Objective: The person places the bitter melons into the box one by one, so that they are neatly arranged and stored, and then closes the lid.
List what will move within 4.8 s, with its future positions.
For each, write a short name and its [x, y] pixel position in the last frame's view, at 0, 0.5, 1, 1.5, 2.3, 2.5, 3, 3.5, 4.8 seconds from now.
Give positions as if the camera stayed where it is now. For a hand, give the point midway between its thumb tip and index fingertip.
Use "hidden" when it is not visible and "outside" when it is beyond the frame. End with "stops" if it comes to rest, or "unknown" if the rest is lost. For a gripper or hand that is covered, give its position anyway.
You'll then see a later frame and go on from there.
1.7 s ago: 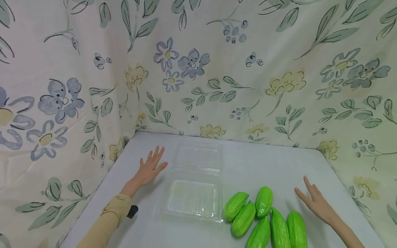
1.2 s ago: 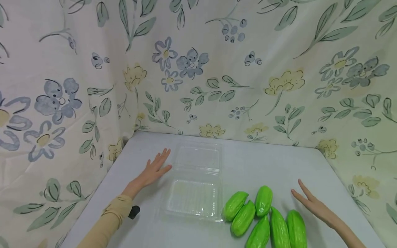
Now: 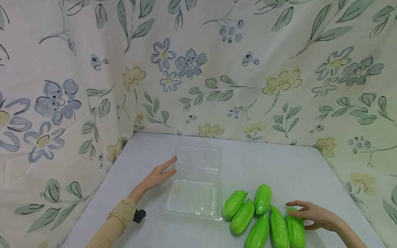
green bitter melon: [295, 228] [295, 228] [295, 228] [295, 225] [296, 220] [296, 217] [293, 209] [288, 203] [260, 190]
right hand: [290, 212] [289, 213] [289, 212] [289, 210] [292, 205] [292, 202] [292, 195] [287, 190] [262, 177]

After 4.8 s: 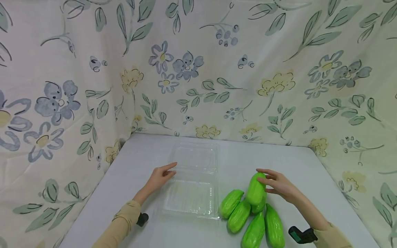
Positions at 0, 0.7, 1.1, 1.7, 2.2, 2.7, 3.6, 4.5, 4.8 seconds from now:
green bitter melon: [256, 189] [239, 185] [228, 184] [213, 186] [204, 186] [197, 187] [185, 189] [177, 192] [174, 193]
right hand: [258, 176] [241, 172] [231, 172] [216, 174] [206, 174] [199, 176] [187, 177] [177, 180] [175, 181]

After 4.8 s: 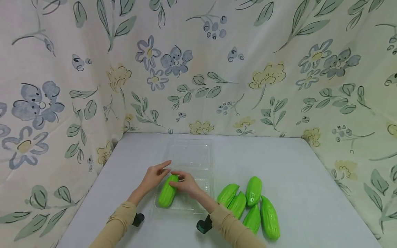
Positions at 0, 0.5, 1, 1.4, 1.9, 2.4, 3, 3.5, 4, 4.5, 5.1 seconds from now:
right hand: [169, 179] [166, 180] [166, 180] [168, 179] [170, 177] [171, 178] [173, 176] [177, 174] [184, 172] [192, 169] [209, 169]

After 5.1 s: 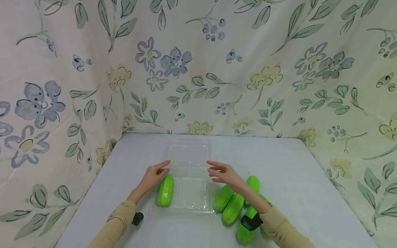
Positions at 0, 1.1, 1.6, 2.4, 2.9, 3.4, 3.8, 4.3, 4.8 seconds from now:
right hand: [208, 168] [231, 174] [247, 176] [263, 187] [263, 201] [262, 209] stops

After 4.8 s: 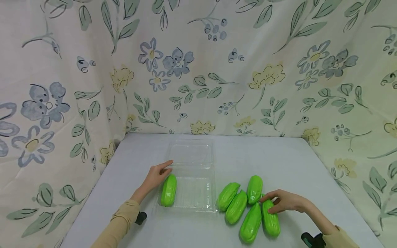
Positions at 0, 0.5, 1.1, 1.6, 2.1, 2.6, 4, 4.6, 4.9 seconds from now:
green bitter melon: [270, 218] [271, 216] [271, 207] [271, 198] [268, 190] [261, 184] [240, 182] [232, 180] [226, 179]
right hand: [265, 209] [266, 207] [267, 198] [268, 189] [269, 181] [263, 176] [243, 173] [234, 172] [229, 172]

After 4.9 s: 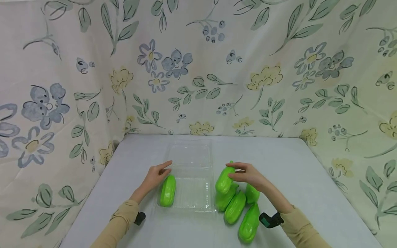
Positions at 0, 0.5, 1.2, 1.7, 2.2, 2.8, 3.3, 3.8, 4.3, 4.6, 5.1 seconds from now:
green bitter melon: [225, 179] [216, 178] [203, 178] [196, 179] [191, 178] [186, 182] [184, 185] [183, 188] [182, 191] stops
right hand: [228, 172] [219, 171] [205, 171] [198, 171] [194, 171] [188, 174] [185, 177] [183, 179] [180, 182] stops

